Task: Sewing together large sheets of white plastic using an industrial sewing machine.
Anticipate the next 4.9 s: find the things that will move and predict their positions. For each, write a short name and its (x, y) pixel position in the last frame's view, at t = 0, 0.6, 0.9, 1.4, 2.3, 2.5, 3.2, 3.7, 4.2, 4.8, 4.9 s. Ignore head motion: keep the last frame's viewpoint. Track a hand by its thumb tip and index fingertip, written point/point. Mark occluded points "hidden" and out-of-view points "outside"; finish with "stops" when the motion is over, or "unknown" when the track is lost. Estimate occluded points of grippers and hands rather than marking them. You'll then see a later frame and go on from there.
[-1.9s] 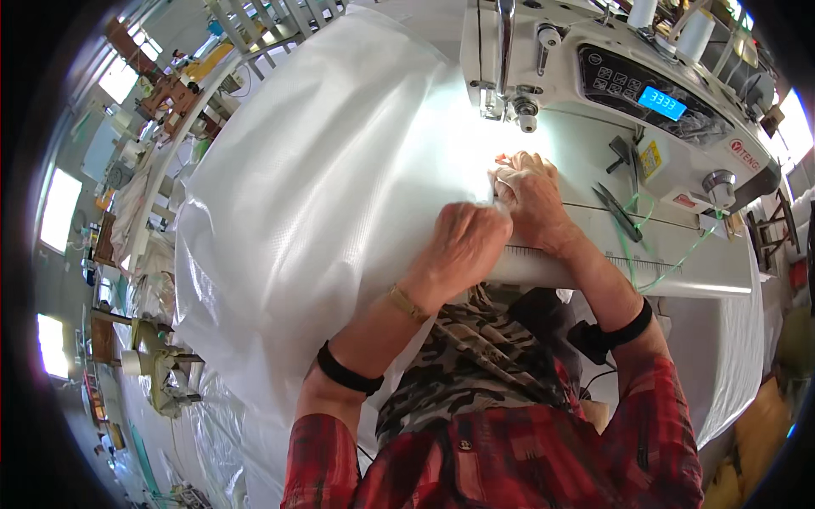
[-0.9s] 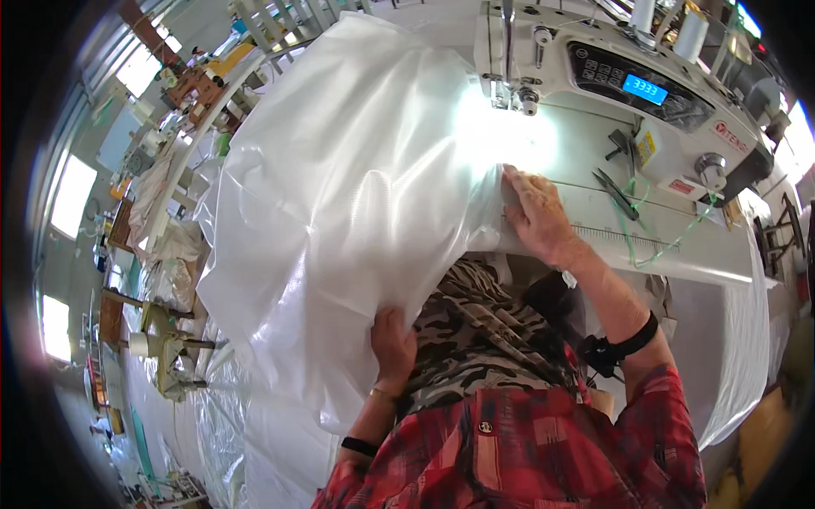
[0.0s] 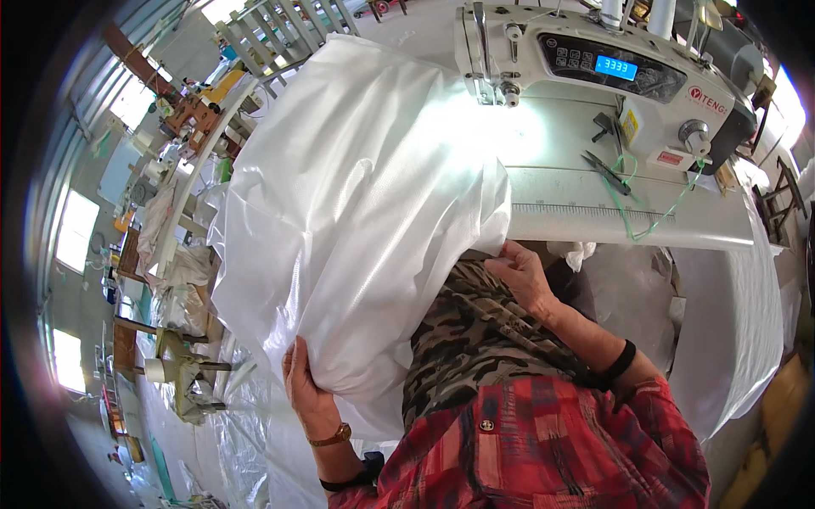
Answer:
left hand: (296, 338)/(302, 332) (290, 331)/(298, 325) (291, 324)/(302, 324) (370, 295)/(358, 272) (455, 248)/(452, 257) (460, 251)/(458, 257) (479, 258)/(481, 244) (475, 242)/(478, 262) (463, 234)/(460, 254) (449, 235)/(450, 250) (449, 234)/(452, 250)
right hand: (488, 263)/(482, 252) (519, 264)/(506, 254) (483, 296)/(472, 298) (482, 340)/(476, 336) (469, 321)/(479, 255) (453, 330)/(448, 287) (496, 273)/(502, 261) (487, 282)/(489, 273) (508, 304)/(521, 311) (603, 181)/(599, 167) (598, 174)/(596, 166)

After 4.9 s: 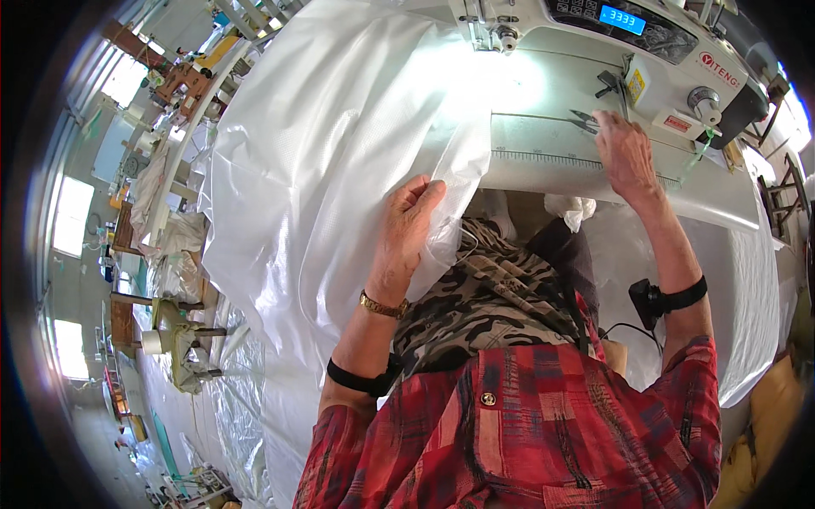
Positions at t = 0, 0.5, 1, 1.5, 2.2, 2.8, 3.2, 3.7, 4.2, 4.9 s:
black thread snips with green cord: (596, 126) (510, 233) (479, 258) (470, 258) (493, 275) (502, 221) (486, 227) (478, 226) (488, 250) (478, 269)
left hand: (438, 181)/(442, 198) (432, 174)/(441, 176) (418, 176)/(412, 170) (419, 176)/(411, 170) (431, 177)/(437, 178) (436, 179)/(442, 181) (437, 179)/(442, 182) (437, 181)/(441, 182) (434, 182)/(430, 181) (435, 181)/(437, 179)
right hand: (600, 130)/(598, 122) (500, 247)/(507, 219) (479, 279)/(479, 252) (467, 280)/(466, 258) (472, 302)/(469, 273) (483, 234)/(499, 207) (475, 245)/(486, 210) (466, 242)/(478, 211) (475, 269)/(485, 241) (467, 293)/(473, 260)

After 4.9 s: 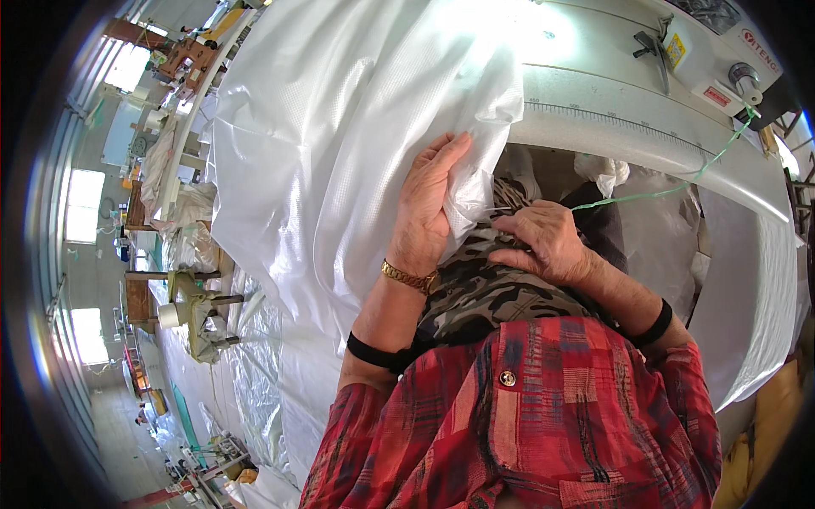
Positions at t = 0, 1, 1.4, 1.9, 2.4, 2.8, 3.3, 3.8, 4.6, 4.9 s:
large white plastic sheet: (357, 140) (361, 144) (358, 141) (359, 139) (363, 141) (357, 142) (356, 144) (359, 130) (366, 103) (357, 117)
black thread snips with green cord: (509, 233) (501, 212) (498, 216) (501, 204) (507, 212) (514, 207) (509, 225) (597, 108) (611, 86) (611, 86)
left hand: (463, 133)/(464, 132) (469, 133)/(473, 135) (471, 135)/(478, 137) (472, 137)/(484, 141) (480, 134)/(489, 147) (477, 137)/(488, 148) (476, 137)/(485, 149) (476, 140)/(468, 166) (495, 156)/(484, 162) (492, 169)/(485, 172)
right hand: (495, 258)/(503, 223) (495, 238)/(507, 203) (488, 244)/(496, 203) (496, 228)/(511, 198) (500, 233)/(515, 206) (505, 227)/(522, 199) (501, 247)/(511, 212) (580, 117)/(598, 108) (380, 205)/(373, 196) (505, 244)/(507, 240)

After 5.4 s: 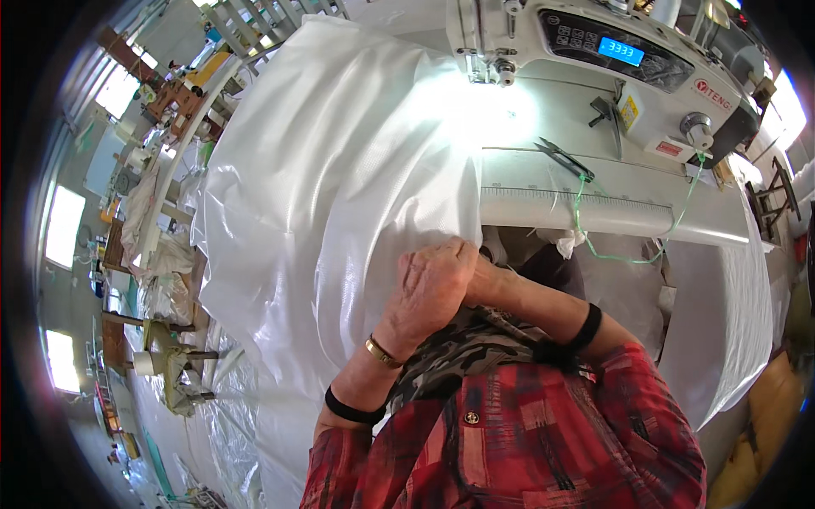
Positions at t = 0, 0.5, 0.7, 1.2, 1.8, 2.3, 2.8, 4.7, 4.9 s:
large white plastic sheet: (337, 201) (335, 221) (338, 224) (342, 228) (342, 230) (338, 231) (335, 236) (332, 245) (332, 246)
left hand: (459, 266)/(463, 257) (459, 279)/(461, 263) (504, 318)/(505, 295) (441, 265)/(461, 252) (456, 256)/(466, 252) (447, 261)/(458, 262) (452, 262)/(460, 273) (452, 255)/(466, 291) (452, 257)/(465, 289)
right hand: (422, 285)/(418, 276) (487, 253)/(472, 243) (490, 256)/(477, 246) (495, 259)/(476, 249) (491, 258)/(476, 248) (481, 256)/(460, 243) (472, 257)/(454, 249) (480, 260)/(463, 251) (468, 259)/(456, 252)

